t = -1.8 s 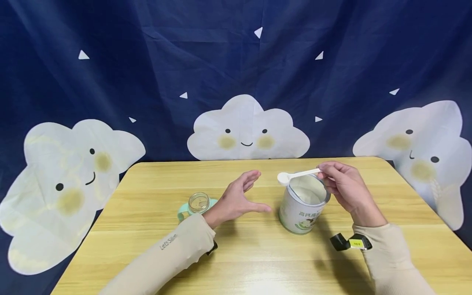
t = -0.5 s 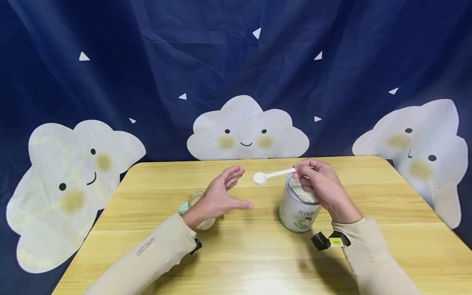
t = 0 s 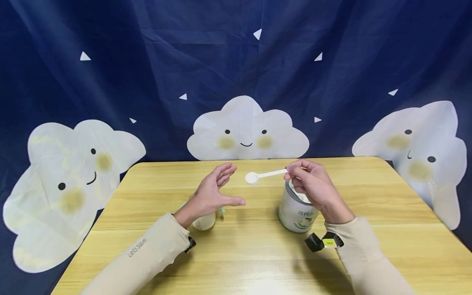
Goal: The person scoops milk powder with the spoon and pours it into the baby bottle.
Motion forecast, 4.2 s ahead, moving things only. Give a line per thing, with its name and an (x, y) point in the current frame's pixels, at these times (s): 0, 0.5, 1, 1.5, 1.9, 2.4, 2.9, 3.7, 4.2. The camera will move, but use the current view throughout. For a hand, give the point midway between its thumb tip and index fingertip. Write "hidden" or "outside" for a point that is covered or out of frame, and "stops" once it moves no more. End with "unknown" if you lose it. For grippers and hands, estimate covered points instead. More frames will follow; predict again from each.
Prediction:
white plastic measuring spoon: (266, 175) (260, 175) (252, 176) (244, 177) (236, 180) (227, 183) (218, 188) (213, 196) (211, 196)
left hand: (237, 181) (224, 181) (209, 182) (202, 189) (201, 197) (204, 204) (203, 206) stops
right hand: (286, 170) (280, 172) (272, 174) (264, 176) (255, 177) (244, 181) (235, 186) (226, 195) (226, 199)

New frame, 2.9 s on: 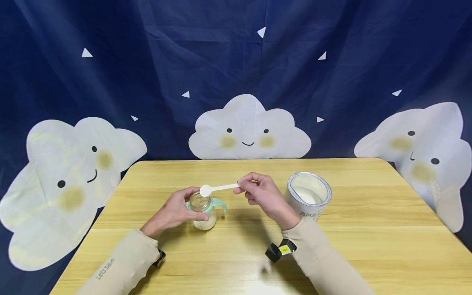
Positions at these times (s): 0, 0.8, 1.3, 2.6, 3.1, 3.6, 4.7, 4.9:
white plastic measuring spoon: (220, 188) (214, 196) (213, 195) (215, 193) (223, 190) (231, 188) (240, 183) (242, 182)
right hand: (237, 185) (228, 195) (228, 198) (230, 191) (240, 187) (248, 184) (259, 180) (262, 179)

